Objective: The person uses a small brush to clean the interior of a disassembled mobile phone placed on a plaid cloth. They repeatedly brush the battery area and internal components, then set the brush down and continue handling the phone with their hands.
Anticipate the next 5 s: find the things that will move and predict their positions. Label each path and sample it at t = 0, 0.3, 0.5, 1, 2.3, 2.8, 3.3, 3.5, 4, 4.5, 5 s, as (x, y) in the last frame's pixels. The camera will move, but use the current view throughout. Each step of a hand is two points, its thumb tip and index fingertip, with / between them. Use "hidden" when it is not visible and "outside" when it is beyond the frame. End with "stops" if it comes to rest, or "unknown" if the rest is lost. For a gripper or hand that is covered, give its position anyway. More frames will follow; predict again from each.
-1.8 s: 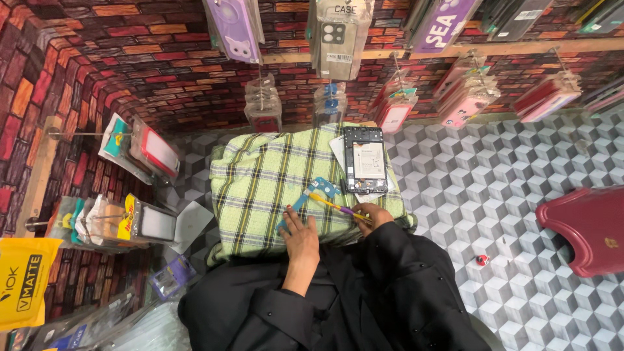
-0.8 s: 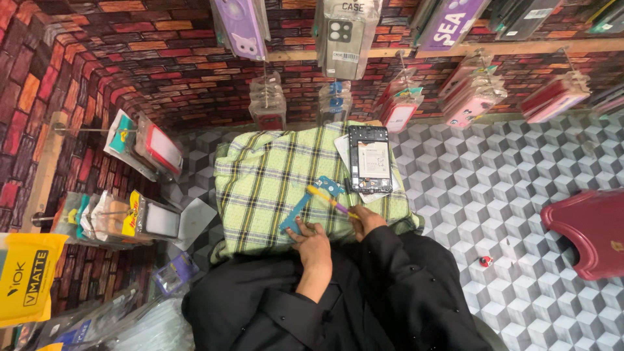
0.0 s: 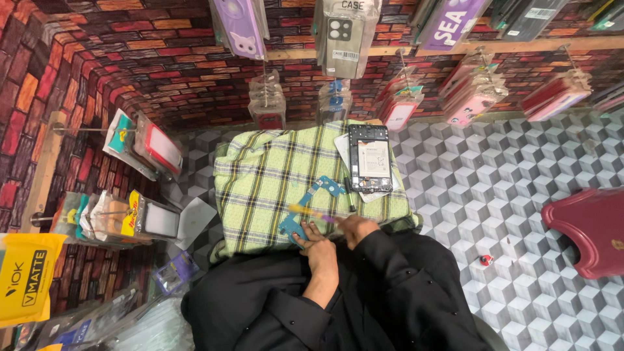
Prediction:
yellow and purple toothbrush: (320, 215) (341, 198) (349, 193) (359, 184) (334, 188) stops
blue circuit board: (303, 202) (304, 203) (305, 202) hidden (335, 243) (342, 203) (341, 214) (336, 216) (331, 215) stops
left hand: (312, 249)/(314, 228) (312, 247)/(313, 227) (311, 248)/(313, 227) (286, 229)/(285, 224) (288, 202)/(304, 198) (323, 213)/(313, 190) (319, 215)/(311, 197) (315, 215)/(309, 197) (304, 207)/(300, 194) (316, 209)/(302, 193) (315, 209)/(302, 194)
right hand: (348, 230)/(335, 220) (358, 216)/(356, 204) (363, 212)/(361, 202) (370, 211)/(370, 201) (391, 223)/(378, 217) (391, 212)/(384, 205) (390, 214)/(382, 208) (387, 217)/(381, 211) (380, 222)/(372, 215) stops

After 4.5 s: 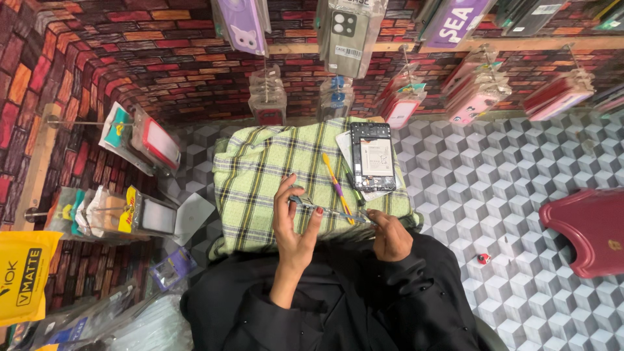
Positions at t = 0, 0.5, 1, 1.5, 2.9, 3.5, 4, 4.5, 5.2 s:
yellow and purple toothbrush: (337, 187) (337, 187) (337, 187) (337, 187) (337, 187) (337, 187) (337, 187) (337, 187) (368, 184)
blue circuit board: (332, 212) (331, 211) (331, 211) (333, 211) (336, 179) (337, 182) (327, 186) stops
left hand: (319, 208)/(305, 192) (319, 209)/(305, 193) (326, 210)/(302, 189) (328, 210)/(299, 180) (306, 201)/(301, 185) (306, 202)/(296, 190) (275, 197)/(277, 192) (270, 199)/(270, 195) (312, 202)/(311, 187)
right hand: (382, 221)/(375, 214) (382, 219)/(375, 214) (380, 220)/(373, 214) (383, 221)/(374, 215) (367, 217)/(354, 215) (366, 218)/(354, 215) (350, 228)/(347, 221) (346, 219)/(342, 207) (383, 219)/(386, 202)

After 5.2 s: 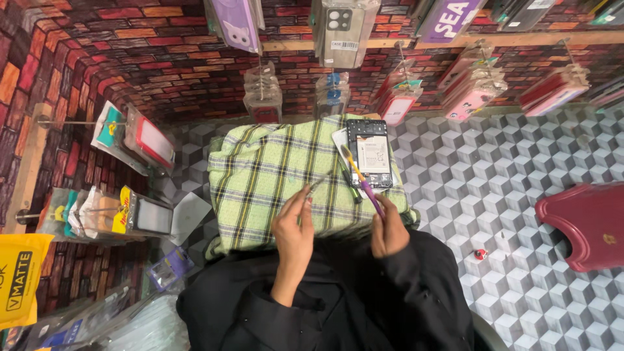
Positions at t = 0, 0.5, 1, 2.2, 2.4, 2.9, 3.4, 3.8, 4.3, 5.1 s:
yellow and purple toothbrush: (363, 182) (337, 220) (350, 204) (366, 190) (362, 193) (345, 204) (341, 210) (349, 211) (348, 207) (333, 201)
blue circuit board: (318, 183) (321, 182) (322, 185) (311, 168) (290, 173) (294, 187) (295, 186) (293, 186) (303, 186) (300, 190)
left hand: (306, 201)/(305, 186) (309, 204)/(311, 190) (310, 202)/(310, 188) (276, 203)/(281, 195) (283, 211)/(287, 207) (333, 224)/(336, 223) (317, 219)/(298, 200) (311, 239)/(306, 205) (310, 236)/(316, 218) (301, 227)/(292, 196)
right hand: (379, 218)/(381, 200) (365, 239)/(358, 228) (376, 228)/(368, 214) (376, 226)/(378, 201) (374, 228)/(374, 203) (372, 237)/(357, 213) (364, 231)/(355, 213) (367, 233)/(359, 213) (368, 235)/(360, 213) (354, 232)/(342, 202)

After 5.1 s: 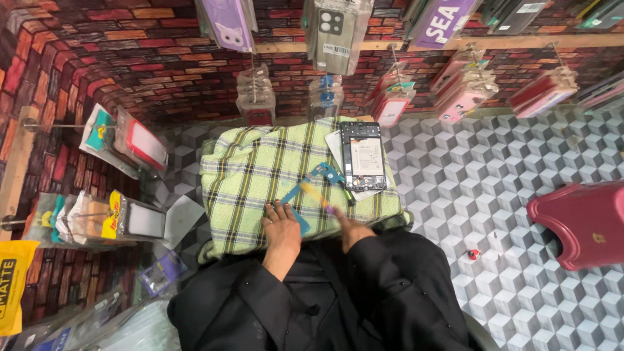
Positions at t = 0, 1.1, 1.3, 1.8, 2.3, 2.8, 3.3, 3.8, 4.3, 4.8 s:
yellow and purple toothbrush: (326, 205) (323, 200) (311, 212) (317, 206) (335, 198) (317, 213) (314, 219) (327, 199) (328, 201) (323, 201)
left hand: (294, 230)/(285, 199) (281, 234)/(276, 199) stops
right hand: (347, 235)/(334, 205) (333, 235)/(329, 210) (334, 244)/(323, 217) (334, 247)/(329, 215) (348, 234)/(346, 206) (342, 238)/(330, 215) (336, 241)/(326, 220) (343, 226)/(339, 206) (347, 228)/(342, 207) (342, 230)/(338, 208)

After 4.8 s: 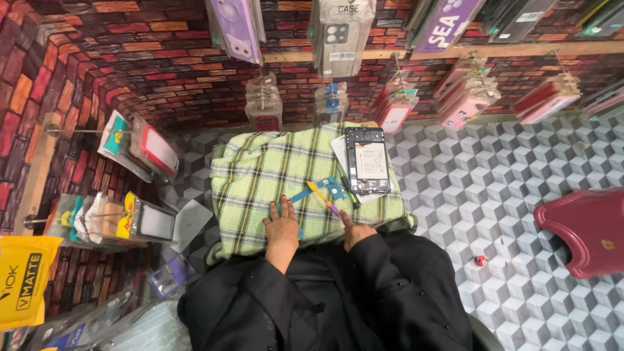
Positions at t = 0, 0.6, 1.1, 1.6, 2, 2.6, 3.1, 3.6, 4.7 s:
yellow and purple toothbrush: (329, 204) (345, 198) (353, 209) (338, 207) (332, 198) (311, 217) (373, 173) (375, 165) (377, 163)
blue circuit board: (300, 195) (302, 194) (297, 194) (302, 191) (300, 194) (303, 191) (305, 192) (301, 195) (240, 179)
left hand: (289, 236)/(286, 201) (289, 235)/(287, 201) (286, 233)/(281, 198) (300, 240)/(284, 188) (274, 233)/(268, 202) (279, 231)/(267, 202) (316, 241)/(298, 185) (299, 229)/(301, 185) (283, 206)/(255, 181)
right hand: (347, 232)/(344, 211) (361, 227)/(359, 206) (369, 236)/(367, 217) (360, 237)/(353, 218) (339, 228)/(341, 207) (328, 250)/(323, 228) (389, 189)/(392, 199) (372, 190)/(388, 189) (361, 201)/(387, 192)

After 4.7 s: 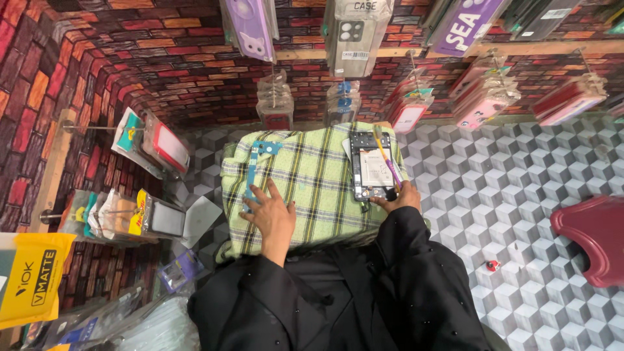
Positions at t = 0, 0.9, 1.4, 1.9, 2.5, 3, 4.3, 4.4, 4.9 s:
yellow and purple toothbrush: (389, 163) (372, 202) (368, 200) (358, 203) (350, 206) (346, 204) (359, 193) stops
opened black phone with battery: (373, 166) (330, 205) (339, 203) (336, 204) (346, 205) (329, 204) (333, 207) stops
left hand: (293, 204)/(266, 179) (293, 190)/(314, 186) (310, 192)/(325, 187) (306, 192)/(320, 189) (322, 196)/(338, 195) (303, 191)/(318, 188) (305, 194)/(320, 190) stops
right hand: (371, 201)/(398, 192) (362, 233)/(374, 236) (392, 218)/(380, 213) (367, 225)/(368, 201) (364, 226)/(364, 203) (365, 228)/(359, 207) (367, 219)/(368, 197) stops

